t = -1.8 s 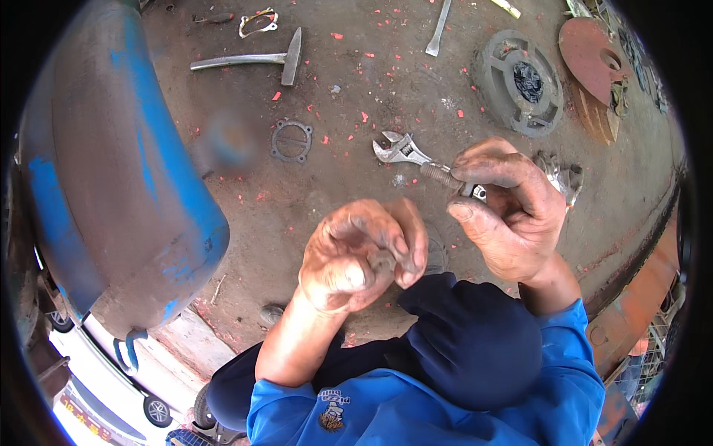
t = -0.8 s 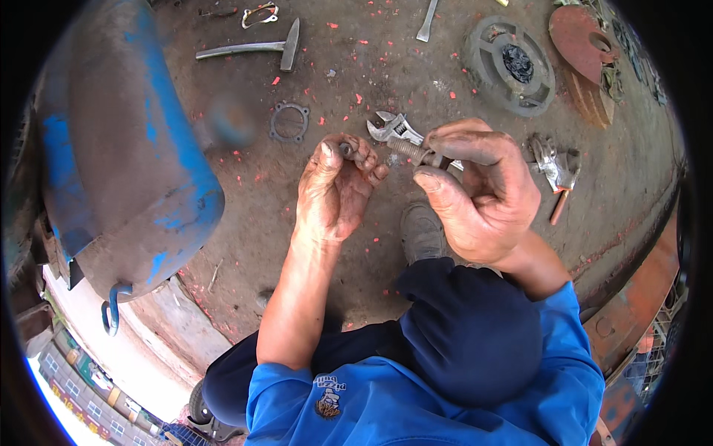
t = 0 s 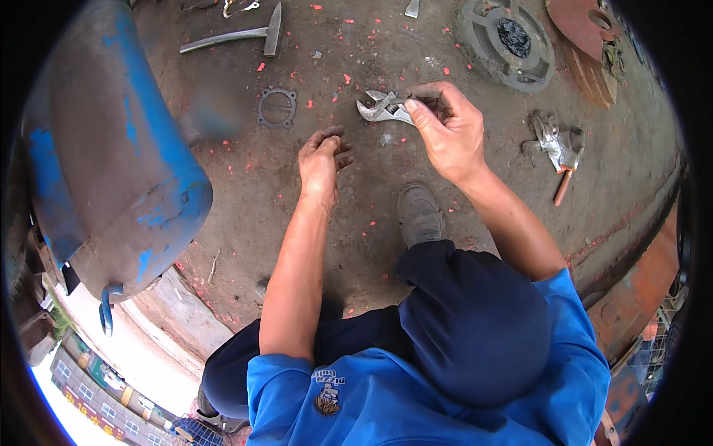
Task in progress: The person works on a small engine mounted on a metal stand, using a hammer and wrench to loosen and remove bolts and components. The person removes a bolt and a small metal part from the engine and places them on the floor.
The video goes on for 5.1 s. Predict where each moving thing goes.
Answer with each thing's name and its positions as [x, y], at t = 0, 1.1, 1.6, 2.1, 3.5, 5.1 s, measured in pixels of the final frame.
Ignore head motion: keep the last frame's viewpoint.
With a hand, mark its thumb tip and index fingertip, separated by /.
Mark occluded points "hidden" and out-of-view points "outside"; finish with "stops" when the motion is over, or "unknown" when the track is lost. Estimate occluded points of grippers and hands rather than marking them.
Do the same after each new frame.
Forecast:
dark threaded hex bolt: [403, 107] [267, 83] [267, 128] [304, 129] [372, 134] [366, 157]
small dark hex nut: hidden [274, 92] [250, 133] [294, 122] hidden [344, 158]
left hand: [332, 136]/[339, 136] [262, 96]/[266, 83] [225, 144]/[244, 112] [279, 133]/[286, 119] [359, 150]/[360, 127] [337, 144]/[359, 149]
right hand: [408, 108]/[411, 100] [263, 80]/[250, 67] [308, 129]/[296, 117] [336, 145]/[328, 129] [376, 126]/[376, 127] [383, 167]/[391, 151]

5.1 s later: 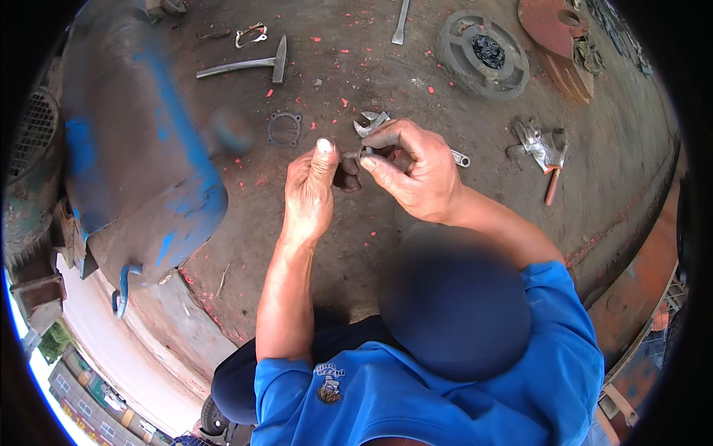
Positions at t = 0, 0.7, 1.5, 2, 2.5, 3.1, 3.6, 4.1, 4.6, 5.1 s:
dark threaded hex bolt: [355, 154] [362, 179] [380, 182] [378, 184] [354, 183] [365, 158] [444, 189] [519, 225] [641, 319] hidden
small dark hex nut: [339, 157] [355, 175] [369, 192] [367, 193] hidden hidden hidden hidden hidden hidden
left hand: [332, 144]/[352, 152] [371, 160]/[357, 165] [367, 169]/[368, 200] [355, 167]/[366, 205] [347, 185]/[342, 192] [339, 131]/[358, 158] [496, 163]/[483, 154] [531, 237]/[518, 220] [654, 323]/[652, 298] unknown
right hand: [369, 161]/[375, 148] [359, 160]/[369, 182] [377, 186]/[393, 175] [371, 189]/[390, 176] [356, 191]/[369, 186] [369, 165]/[388, 151] [493, 156]/[474, 184] [536, 222]/[505, 245] [648, 313]/[629, 335] unknown

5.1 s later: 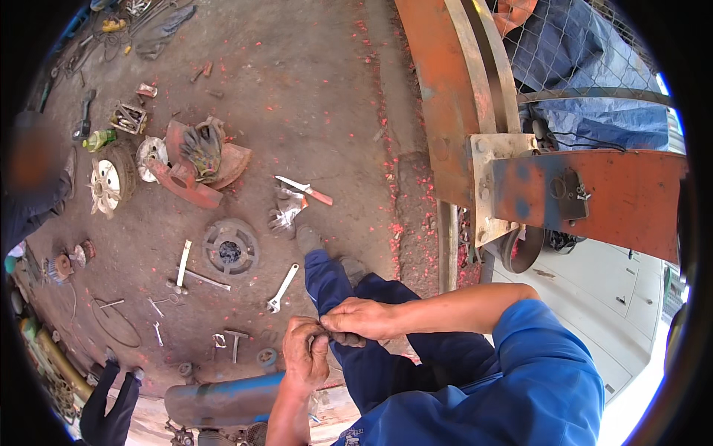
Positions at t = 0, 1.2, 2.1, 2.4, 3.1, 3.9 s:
dark threaded hex bolt: [325, 332] outside outside outside outside outside
left hand: [329, 334]/[317, 327] outside outside outside outside outside
right hand: [321, 322]/[339, 339] outside outside outside outside outside

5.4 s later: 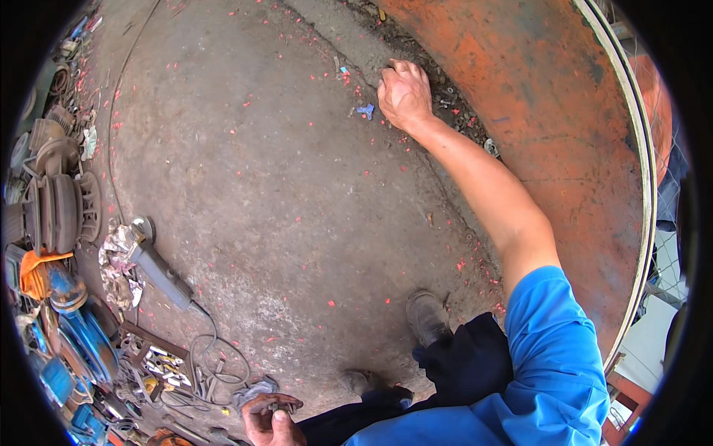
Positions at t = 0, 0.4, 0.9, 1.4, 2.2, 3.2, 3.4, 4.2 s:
dark threaded hex bolt: [280, 407] [283, 405] [284, 404] [283, 415] [284, 427] [276, 436] [263, 420] hidden
left hand: [281, 410]/[272, 397] [283, 412]/[274, 400] [286, 409]/[275, 397] [284, 421]/[273, 407] [286, 432]/[275, 417] [288, 436]/[268, 430] [275, 427]/[255, 417] outside/[220, 433]
right hand: [382, 83]/[384, 72] [378, 50]/[383, 37] [360, 56]/[366, 38] [385, 43]/[386, 31] [267, 127]/[271, 120] [331, 139]/[326, 135] [291, 388]/[265, 361] outside/[227, 431]

